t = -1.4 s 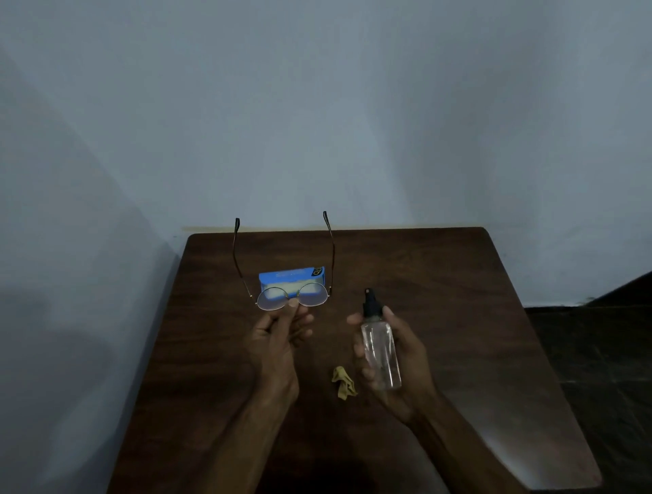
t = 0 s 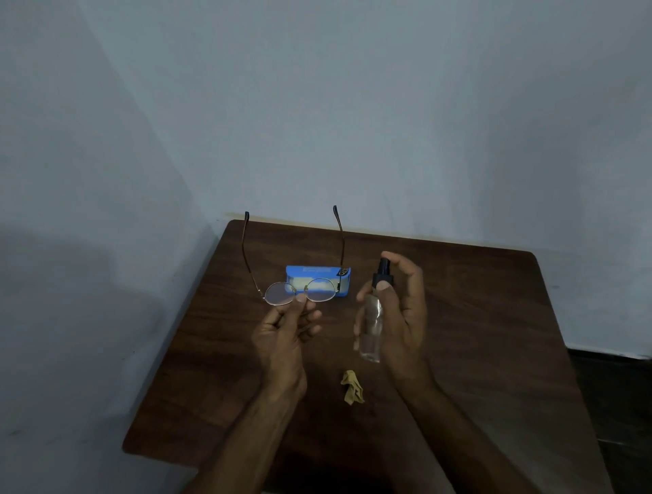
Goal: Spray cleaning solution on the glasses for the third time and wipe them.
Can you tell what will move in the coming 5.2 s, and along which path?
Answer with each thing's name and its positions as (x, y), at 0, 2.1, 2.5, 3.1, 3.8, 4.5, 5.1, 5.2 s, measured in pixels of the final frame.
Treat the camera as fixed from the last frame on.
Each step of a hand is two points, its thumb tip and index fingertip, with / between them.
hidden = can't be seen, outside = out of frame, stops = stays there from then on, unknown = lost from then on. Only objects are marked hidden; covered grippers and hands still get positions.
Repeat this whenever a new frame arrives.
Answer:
wire-frame glasses: (302, 291) hidden (298, 296) (307, 300) (305, 301) (273, 295) (264, 302) (265, 305)
clear spray bottle with black nozzle: (375, 314) (287, 331) (366, 352) (411, 360) (407, 370) (395, 375) stops
yellow cleaning cloth: (352, 387) (352, 387) (352, 387) (352, 387) (352, 387) (335, 366) (307, 314) (308, 315)
right hand: (381, 283)/(383, 258) (307, 283)/(301, 264) (377, 321)/(381, 293) (404, 356)/(416, 338) (391, 376)/(408, 356) (337, 362)/(332, 363) (301, 330)/(301, 301) (302, 330)/(306, 299)

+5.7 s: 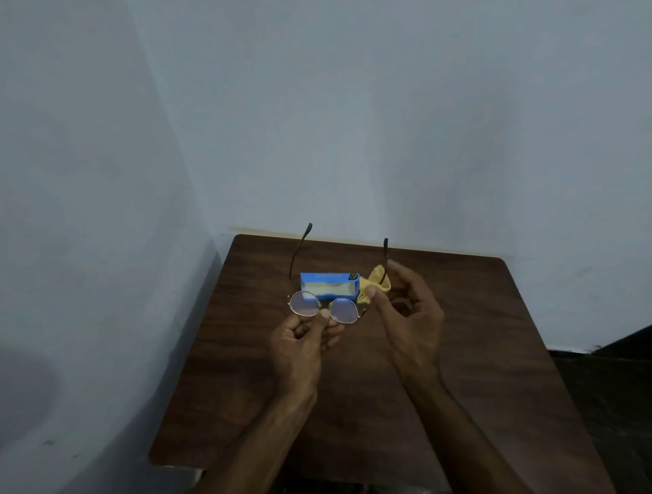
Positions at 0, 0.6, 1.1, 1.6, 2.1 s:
wire-frame glasses: (324, 307) (317, 310) (314, 308) (311, 298) (315, 305)
yellow cleaning cloth: (374, 284) (363, 278) (371, 263) (340, 300) (370, 242)
left hand: (324, 313)/(325, 313) (317, 316)/(319, 314) (313, 315)/(316, 314) (310, 305)/(313, 303) (312, 312)/(316, 311)
right hand: (369, 291)/(388, 265) (361, 278)/(393, 250) (367, 264)/(414, 233) (338, 302)/(369, 271) (368, 239)/(414, 207)

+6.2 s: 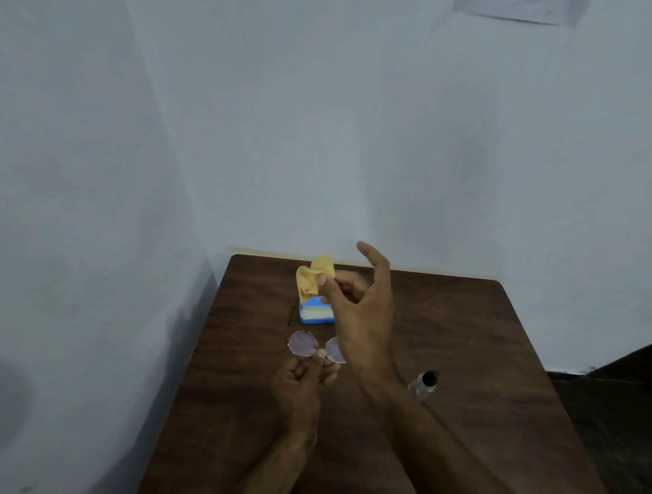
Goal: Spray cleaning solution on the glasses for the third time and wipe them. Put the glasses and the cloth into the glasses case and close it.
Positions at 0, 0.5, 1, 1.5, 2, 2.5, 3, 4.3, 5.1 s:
wire-frame glasses: hidden (305, 330) (310, 328) (326, 322) (328, 321) (326, 320) (316, 322) (352, 313) (339, 310)
yellow cleaning cloth: hidden (374, 366) (363, 406) stops
blue glasses case: (319, 311) (319, 311) (319, 311) (319, 311) (319, 311) (319, 311) (319, 311) (319, 311) (330, 302)

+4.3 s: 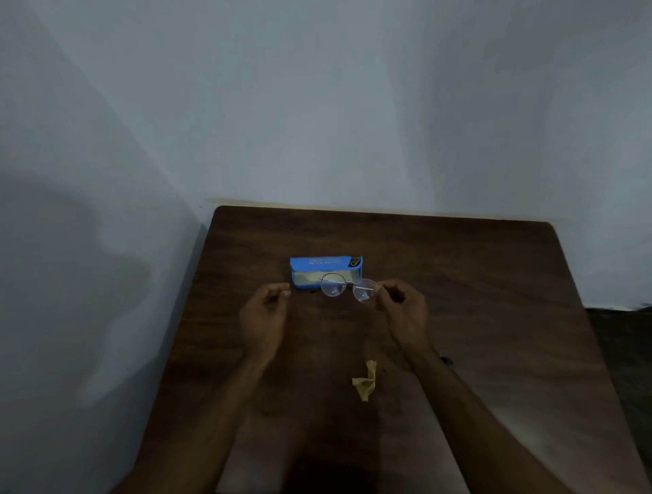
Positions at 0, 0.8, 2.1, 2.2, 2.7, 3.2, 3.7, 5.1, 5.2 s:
wire-frame glasses: (349, 286) (339, 277) (326, 274) stops
yellow cleaning cloth: (366, 382) (366, 382) (366, 382) (366, 382) (366, 382) (361, 370) (334, 381) stops
left hand: (287, 295)/(287, 286) (302, 281)/(300, 268) (300, 283)/(300, 263) (298, 284)/(298, 264) (331, 361)/(334, 346) (361, 384)/(364, 380) (320, 385)/(327, 384) (307, 372)/(324, 381) (311, 367)/(325, 375)
right hand: (379, 292)/(373, 291) (365, 270)/(361, 270) (348, 281)/(354, 267) (347, 283)/(354, 267) (362, 355)/(368, 346) (361, 376)/(374, 360) (339, 395)/(339, 376) (354, 391)/(344, 389) (360, 380)/(344, 385)

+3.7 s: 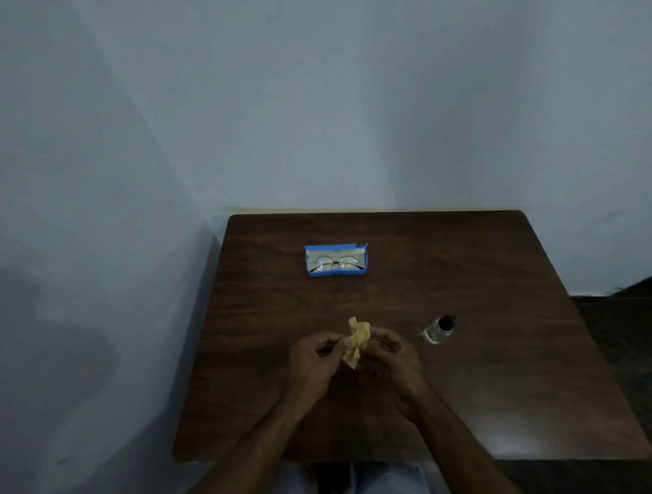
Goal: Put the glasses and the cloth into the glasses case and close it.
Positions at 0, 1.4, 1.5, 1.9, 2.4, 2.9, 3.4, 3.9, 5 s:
yellow cleaning cloth: (356, 341) (357, 346) (355, 343) (349, 321) (339, 264) (335, 261) (336, 261) (336, 261) hidden
left hand: (345, 342)/(351, 340) (331, 335)/(348, 339) (334, 330)/(347, 336) (337, 323)/(332, 300) (327, 265)/(322, 261) (327, 263)/(320, 262) (326, 266)/(323, 264) (302, 240)/(300, 256) (311, 248)/(303, 248)
right hand: (362, 348)/(360, 335) (374, 347)/(365, 343) (378, 337)/(365, 341) (360, 329)/(366, 316) (352, 266)/(356, 261) (350, 260)/(352, 257) (350, 265)/(351, 260) (368, 236)/(361, 249) (359, 248)/(363, 245)

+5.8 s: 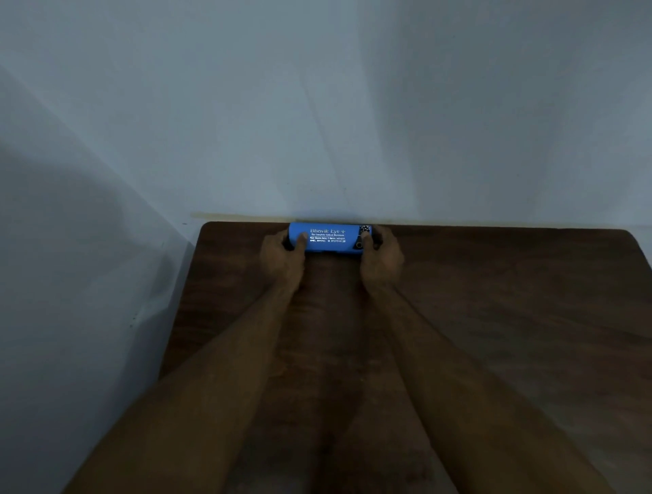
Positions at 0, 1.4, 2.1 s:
clear spray bottle with black nozzle: hidden (510, 452) (476, 343)
left hand: (302, 232)/(289, 233) (388, 375)/(369, 333) (380, 315)/(365, 278)
right hand: (369, 234)/(374, 228) (479, 458)/(526, 451) (454, 350)/(478, 337)

